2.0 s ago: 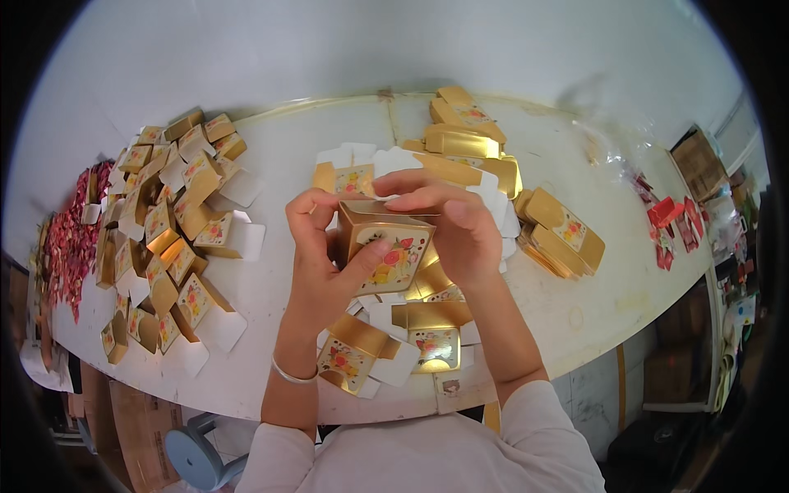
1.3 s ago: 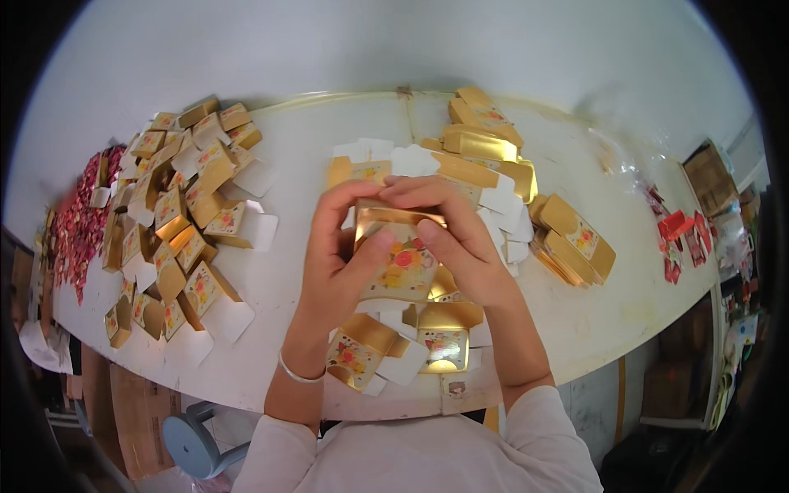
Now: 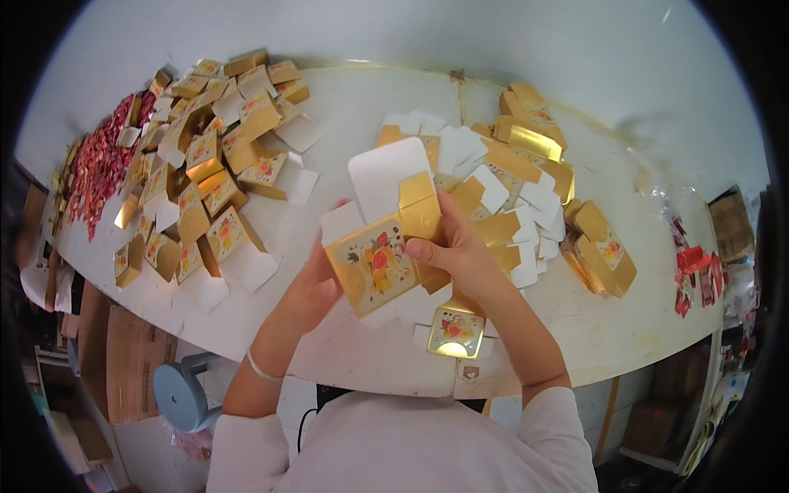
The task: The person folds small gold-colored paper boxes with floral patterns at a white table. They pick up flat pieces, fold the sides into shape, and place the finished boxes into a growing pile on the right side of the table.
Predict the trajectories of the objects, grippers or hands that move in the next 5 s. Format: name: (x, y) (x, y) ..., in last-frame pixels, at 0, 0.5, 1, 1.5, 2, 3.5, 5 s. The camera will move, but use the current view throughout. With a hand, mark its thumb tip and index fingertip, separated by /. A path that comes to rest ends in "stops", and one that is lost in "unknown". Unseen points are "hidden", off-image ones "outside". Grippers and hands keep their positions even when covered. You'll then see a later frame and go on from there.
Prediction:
gold floral paper box: (382, 253) (447, 228) (429, 237) (438, 245) (462, 217) (441, 218) hidden
gold floral paper box: (457, 325) (457, 325) (457, 325) (457, 325) (457, 325) (457, 325) (452, 222)
left hand: (351, 287)/(352, 211) (419, 266)/(455, 206) (360, 263)/(425, 209) (384, 270)/(447, 229) (430, 222)/(417, 153) (432, 206)/(413, 164) (448, 230)/(450, 219)
right hand: (401, 248)/(406, 183) (421, 240)/(444, 193) (440, 223)/(470, 187) (450, 219)/(481, 200) (463, 216)/(479, 218) (443, 209)/(435, 188) (446, 205)/(468, 187)

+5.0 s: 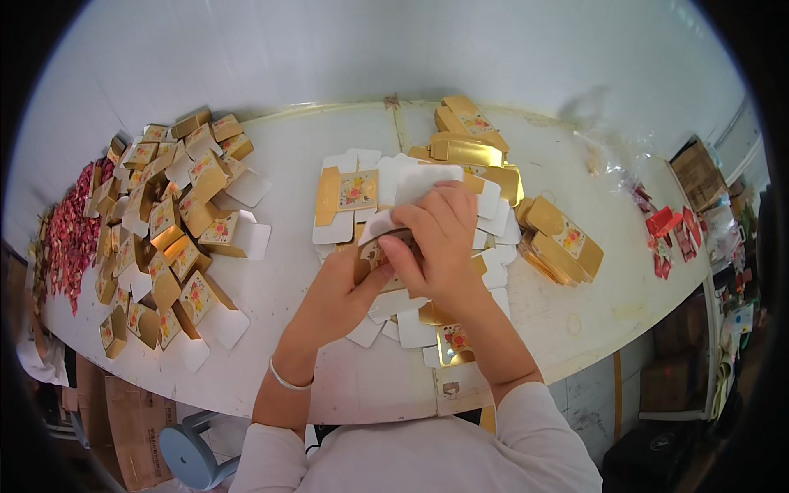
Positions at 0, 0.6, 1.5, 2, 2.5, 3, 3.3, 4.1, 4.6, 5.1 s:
gold floral paper box: (390, 256) (399, 276) (379, 274) (370, 263) (355, 270) (128, 148) hidden hidden hidden hidden
gold floral paper box: hidden hidden hidden hidden hidden hidden (406, 252) (377, 169) (389, 207) (390, 252)
left hand: (389, 263)/(391, 251) (401, 288)/(399, 242) (373, 260)/(362, 241) (375, 256)/(344, 193) (367, 244)/(352, 210) (204, 206)/(182, 153) (251, 243)/(235, 197) (326, 206)/(320, 196) (397, 239)/(350, 175) (392, 252)/(358, 221)
right hand: (380, 242)/(397, 221) (394, 233)/(419, 242) (404, 225)/(379, 189) (385, 231)/(373, 212) (385, 235)/(366, 224) (494, 205)/(481, 196) (411, 243)/(415, 232) (404, 184)/(426, 151) (392, 218)/(413, 195) (412, 204)/(392, 171)

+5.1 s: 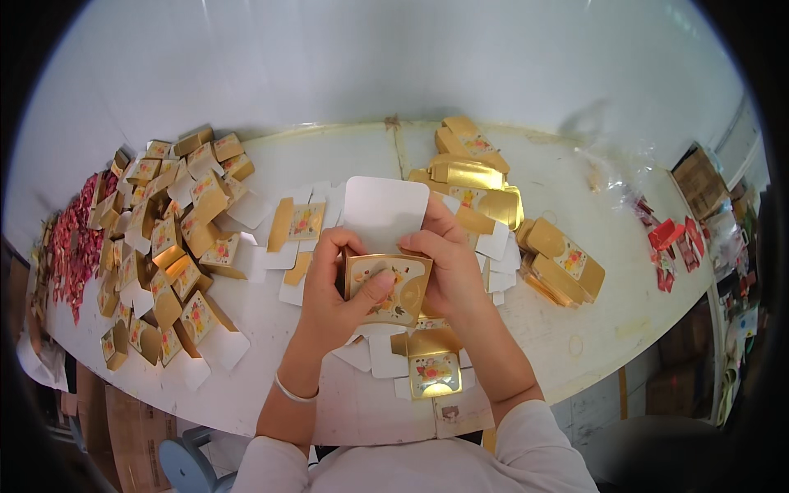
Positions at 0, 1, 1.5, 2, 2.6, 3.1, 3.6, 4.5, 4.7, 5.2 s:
gold floral paper box: (387, 281) (379, 285) (408, 312) hidden hidden hidden hidden hidden hidden hidden
gold floral paper box: (300, 223) (300, 223) (300, 223) (300, 223) (333, 207) (371, 237) (378, 274) (368, 285) (355, 283) (357, 308)
left hand: (390, 281)/(356, 249) (383, 280)/(362, 216) (404, 294)/(388, 269) (259, 238)/(235, 215) (332, 224)/(302, 184) (394, 269)/(353, 201) (388, 282)/(362, 251) (389, 289)/(351, 215) (376, 279)/(344, 219) (372, 300)/(348, 284)
right hand: (409, 233)/(389, 200) (395, 245)/(373, 232) (446, 231)/(415, 226) (408, 215)/(406, 203) (393, 219)/(396, 201) (369, 257)/(383, 249) (396, 235)/(380, 206) (382, 256)/(364, 238) (374, 263)/(354, 249) (394, 256)/(364, 254)

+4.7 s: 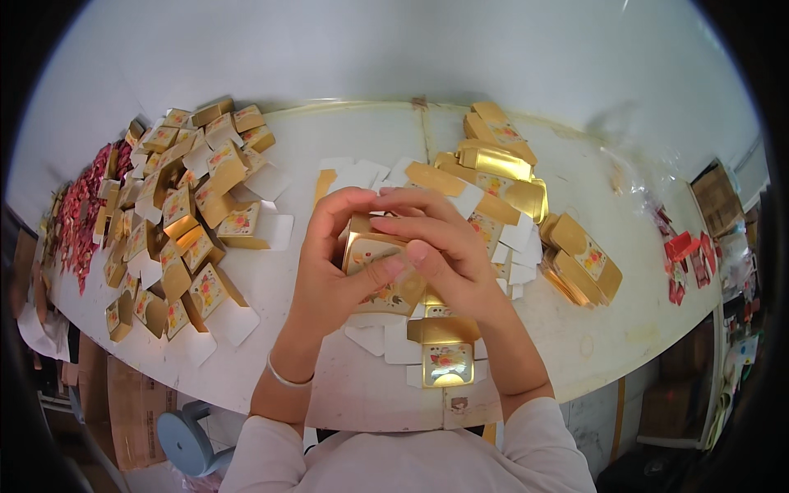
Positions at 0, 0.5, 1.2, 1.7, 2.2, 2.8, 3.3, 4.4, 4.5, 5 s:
gold floral paper box: (382, 265) (381, 293) hidden hidden hidden hidden hidden hidden hidden hidden
gold floral paper box: (446, 348) (446, 348) (443, 334) (422, 192) (432, 236) (426, 236) (404, 250) (404, 264) (399, 267) (386, 264)
left hand: (404, 261)/(375, 196) (397, 284)/(373, 265) (304, 297)/(291, 236) (401, 207)/(392, 192) (410, 254)/(406, 212) (435, 255)/(375, 180) (399, 231)/(361, 175) (416, 258)/(387, 189) (409, 253)/(384, 191) (410, 235)/(389, 217)
right hand: (404, 244)/(384, 228) (426, 239)/(393, 234) (428, 279)/(444, 268) (468, 161)/(476, 153) (430, 198)/(462, 210) (475, 176)/(436, 162) (437, 219)/(408, 209) (421, 225)/(409, 204) (425, 228)/(410, 210) (437, 219)/(406, 210)

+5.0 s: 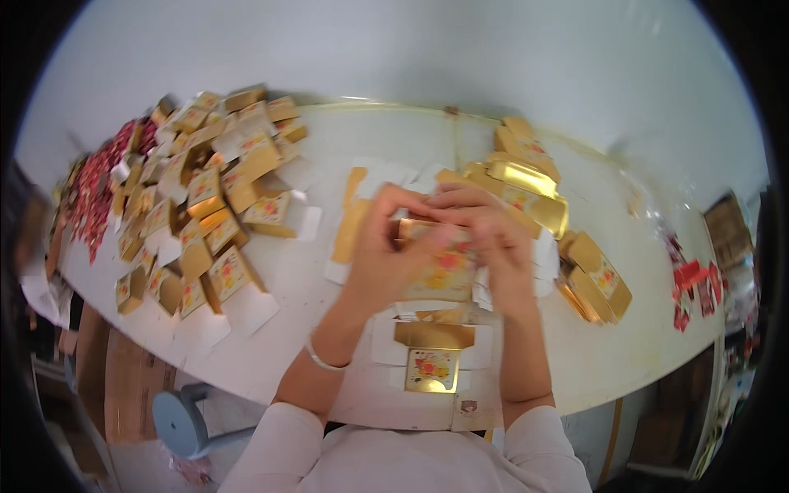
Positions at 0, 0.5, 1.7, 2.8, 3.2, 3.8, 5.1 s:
gold floral paper box: (433, 355) (433, 355) (444, 249) (453, 292) (449, 242) (437, 256) (418, 253)
left hand: (451, 235)/(433, 217) (218, 197)/(194, 156) (445, 261)/(440, 265) (442, 331)/(467, 260) (449, 243)/(404, 171) (433, 243)/(401, 197) (411, 219)/(410, 211)
right hand: (481, 223)/(451, 211) (447, 314)/(456, 289) (447, 223)/(477, 209) (482, 236)/(501, 272) (543, 190)/(531, 162) (477, 229)/(453, 213) (451, 238)/(444, 216)

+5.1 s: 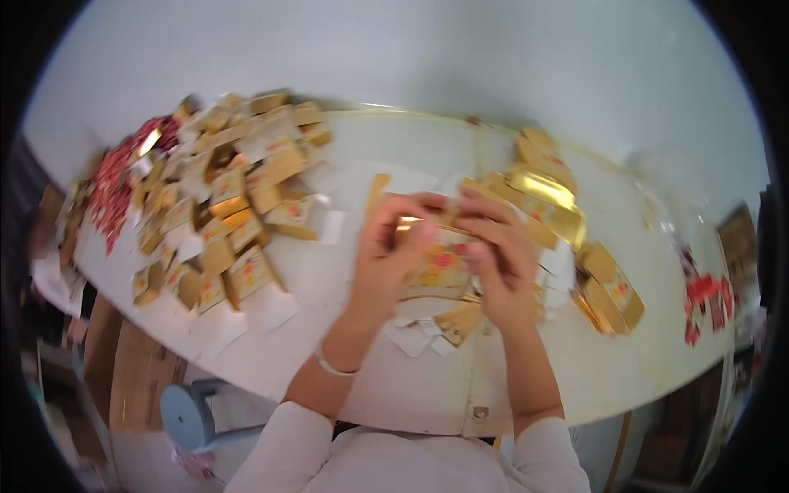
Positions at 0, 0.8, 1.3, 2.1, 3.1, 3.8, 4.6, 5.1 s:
gold floral paper box: (483, 207) (483, 207) (489, 185) (476, 236) (476, 252) (458, 243) (438, 244) (410, 324)
left hand: (430, 226)/(430, 218) (265, 179)/(256, 137) (410, 229)/(401, 192) (468, 264)/(472, 242) (453, 251)/(438, 209) (452, 247)/(422, 180) (440, 235)/(434, 194) (456, 316)/(452, 303)
right hand: (468, 245)/(462, 224) (484, 274)/(485, 251) (498, 203)/(494, 180) (467, 216)/(485, 229) (494, 213)/(470, 188) (485, 215)/(453, 207) (457, 231)/(444, 206) (511, 256)/(498, 243)

